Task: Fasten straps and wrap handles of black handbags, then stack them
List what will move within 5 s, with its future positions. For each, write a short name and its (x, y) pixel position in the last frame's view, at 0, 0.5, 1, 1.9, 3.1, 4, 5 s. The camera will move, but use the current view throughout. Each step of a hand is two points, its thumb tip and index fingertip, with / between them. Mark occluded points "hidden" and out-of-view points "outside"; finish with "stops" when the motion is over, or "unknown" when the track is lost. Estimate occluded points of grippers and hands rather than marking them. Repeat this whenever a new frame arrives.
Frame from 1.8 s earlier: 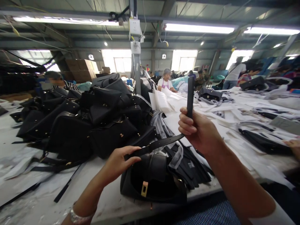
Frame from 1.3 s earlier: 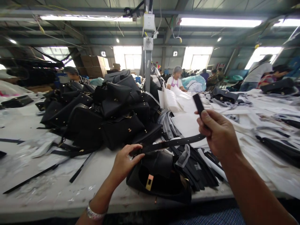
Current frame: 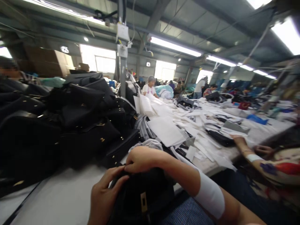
black handbag with gold clasp: (143, 197) (153, 184) (139, 197) (142, 177) (149, 184) (151, 186) (153, 185)
plastic-wrapped handle with gold buckle: (150, 144) (148, 143) (150, 146) (153, 142) (168, 134) (172, 137) (170, 132)
right hand: (127, 169)/(132, 172) (129, 168)/(130, 170) (121, 176)/(122, 169) (158, 150)/(159, 137) (161, 134)/(150, 136) (166, 138)/(153, 139) (151, 152)/(141, 144)

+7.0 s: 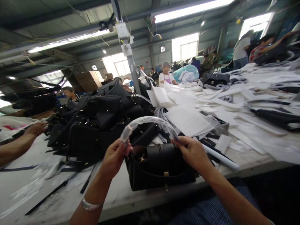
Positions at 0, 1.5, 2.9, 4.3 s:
black handbag with gold clasp: (160, 166) (182, 182) (165, 172) (151, 167)
black leather strap: hidden hidden (168, 165) (167, 180)
plastic-wrapped handle with gold buckle: (149, 119) (141, 139) (142, 205) outside
left hand: (124, 143)/(128, 143) (174, 170)/(169, 167) (172, 165)/(164, 169) (165, 181)/(161, 182)

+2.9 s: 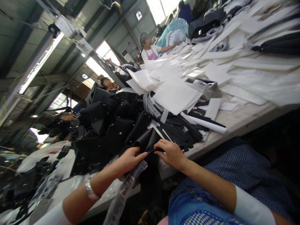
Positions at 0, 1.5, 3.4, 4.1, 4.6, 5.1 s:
black handbag with gold clasp: (148, 159) (135, 159) (135, 157) (136, 158) (136, 153) (136, 153)
black leather strap: (151, 152) (151, 166) (160, 159) (155, 158) (159, 147) (161, 147)
plastic-wrapped handle with gold buckle: (123, 194) (124, 216) hidden (113, 203) (124, 198) (125, 195)
small white-handled screwdriver: hidden hidden hidden (158, 120) (170, 144) (171, 154)
left hand: (150, 153)/(148, 157) (147, 167)/(148, 167) (145, 166)/(143, 167) (148, 165)/(148, 166) (151, 156)/(152, 155) (153, 157)/(153, 155)
right hand: (155, 152)/(155, 150) (149, 163)/(152, 161) (167, 126)/(165, 125) (159, 125)/(158, 125) (169, 154)/(166, 143) (162, 158)/(166, 157)

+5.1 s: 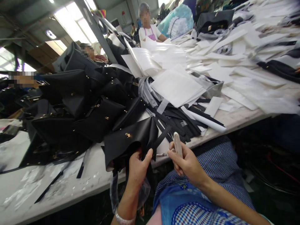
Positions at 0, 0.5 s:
small white-handled screwdriver: (177, 148) (170, 145)
right hand: (168, 151)/(169, 151) (161, 148)/(160, 149)

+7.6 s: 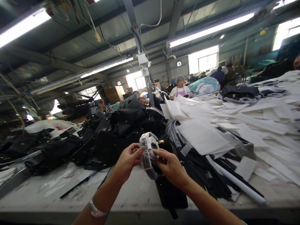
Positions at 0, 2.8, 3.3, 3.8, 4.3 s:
black handbag with gold clasp: (168, 178) (170, 170) (166, 175) stops
plastic-wrapped handle with gold buckle: (148, 150) (158, 141) (155, 141) (155, 140) (153, 141)
coiled strap in clear plastic: (151, 142) (165, 145) (162, 144) stops
left hand: (145, 146)/(144, 147) (164, 153)/(157, 144) (162, 154)/(154, 145) (160, 150)/(155, 145) (157, 149)/(152, 146)
right hand: (152, 159)/(148, 152) (238, 165)/(239, 169) (224, 176)/(226, 178) (216, 179)/(216, 174) (214, 187)/(207, 180)

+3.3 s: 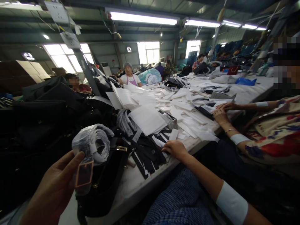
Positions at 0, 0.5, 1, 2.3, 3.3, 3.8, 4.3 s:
black handbag with gold clasp: (104, 181) (101, 183) (101, 183) (105, 180) (87, 203) (81, 215) (78, 217)
plastic-wrapped handle with gold buckle: (85, 144) (83, 143) (79, 145) (84, 142) (79, 153) (67, 160) (71, 161)
coiled strap in clear plastic: (98, 144) (97, 145) (94, 146) (98, 143) (93, 144) (85, 150) (84, 151)
brown paper strip: hidden hidden hidden (153, 164) (99, 154) (71, 167) (49, 164)
left hand: (94, 160)/(87, 148) (89, 155)/(88, 149) (82, 156)/(83, 152) (86, 153)/(86, 150) (75, 161)/(85, 151) (73, 171)/(78, 161) (69, 169)/(69, 152)
right hand: (162, 148)/(164, 149) (158, 153)/(158, 149) (157, 159)/(152, 156) (157, 168)/(158, 166) (89, 157)/(90, 160) (62, 169)/(79, 174) (77, 157)/(79, 175)

